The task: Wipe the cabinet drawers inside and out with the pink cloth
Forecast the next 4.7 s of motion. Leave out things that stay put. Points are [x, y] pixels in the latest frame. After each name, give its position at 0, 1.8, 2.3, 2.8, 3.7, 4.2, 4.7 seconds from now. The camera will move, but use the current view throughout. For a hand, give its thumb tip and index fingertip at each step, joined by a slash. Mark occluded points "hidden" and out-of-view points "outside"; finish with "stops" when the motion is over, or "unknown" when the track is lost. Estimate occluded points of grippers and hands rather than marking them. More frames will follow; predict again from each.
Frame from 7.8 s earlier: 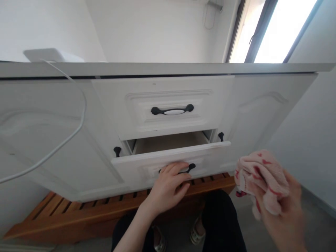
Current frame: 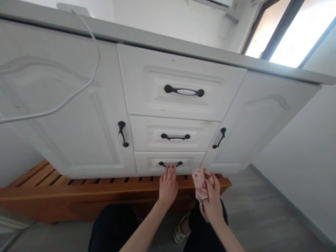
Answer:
pink patterned cloth: [201, 185] hidden [150, 160] [142, 174] [150, 157] [166, 156] [178, 171]
white drawer with black handle: [170, 162] [164, 196] [167, 197] [169, 198] [168, 195] stops
left hand: [173, 182]/[175, 167] [185, 241]/[182, 225] [177, 236]/[182, 226] [176, 238]/[182, 228] [179, 232]/[182, 226] [176, 234]/[182, 224] [176, 236]/[182, 225]

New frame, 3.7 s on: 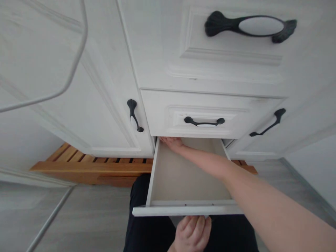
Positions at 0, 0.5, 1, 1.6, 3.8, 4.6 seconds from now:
pink patterned cloth: [167, 141] [185, 141] [200, 159] [222, 187] [169, 146] [185, 145]
right hand: [165, 140]/[162, 136] [181, 143]/[177, 140] unknown

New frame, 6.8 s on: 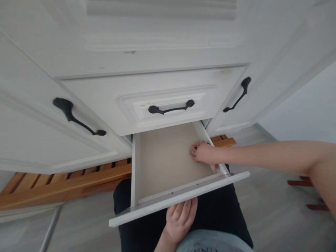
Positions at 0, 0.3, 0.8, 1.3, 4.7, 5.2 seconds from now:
pink patterned cloth: [197, 151] [198, 169] [113, 210] [147, 182] [268, 187] [250, 171]
white drawer with black handle: [176, 178] [178, 181] [183, 187] [186, 180] [178, 177] [176, 158]
left hand: [190, 207]/[196, 201] [193, 206]/[198, 201] [195, 205]/[198, 203] [195, 205]/[197, 203] [190, 205]/[196, 198] [182, 175]/[186, 165]
right hand: [194, 164]/[191, 162] [194, 172]/[190, 173] [119, 221]/[115, 227] [151, 189]/[149, 191] [244, 166]/[255, 174] [254, 154]/[245, 150]

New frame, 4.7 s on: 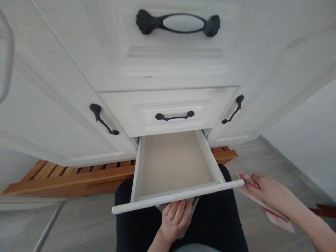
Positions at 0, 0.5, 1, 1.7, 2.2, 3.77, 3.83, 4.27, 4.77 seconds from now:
pink patterned cloth: [262, 200] [243, 181] [215, 162] [170, 138] [150, 150] [200, 161] [191, 160] [155, 147] [154, 152]
white drawer with black handle: [176, 178] [175, 161] [173, 145] stops
left hand: [185, 210]/[191, 204] [180, 179]/[185, 170] [175, 160]/[181, 148] [172, 159]/[172, 149] [178, 213]/[177, 207] [178, 200]/[175, 201] stops
right hand: [240, 176]/[251, 187] [247, 163]/[241, 161] [224, 149]/[226, 144] [155, 148]/[149, 140] [146, 156]/[133, 154] [200, 155]/[196, 156] [191, 157]/[187, 157] [149, 155]/[139, 151] [145, 156]/[145, 153]

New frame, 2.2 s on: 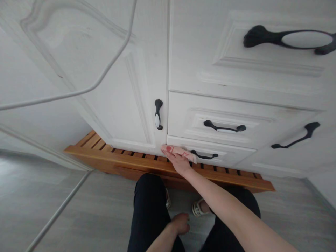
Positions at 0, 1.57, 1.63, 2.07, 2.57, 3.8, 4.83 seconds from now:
pink patterned cloth: [178, 152] [230, 180] [221, 176] [184, 151] [183, 155] [193, 150] [204, 157]
left hand: [191, 228]/[190, 221] [190, 214]/[187, 213] [190, 214]/[187, 213] [191, 213]/[188, 212] [192, 213]/[188, 212] [191, 216]/[188, 214] unknown
right hand: [173, 157]/[162, 151] [232, 174]/[226, 174] [222, 173]/[217, 172] [177, 156]/[169, 150] [175, 157]/[174, 153] [183, 151]/[183, 148] [201, 160]/[196, 151]

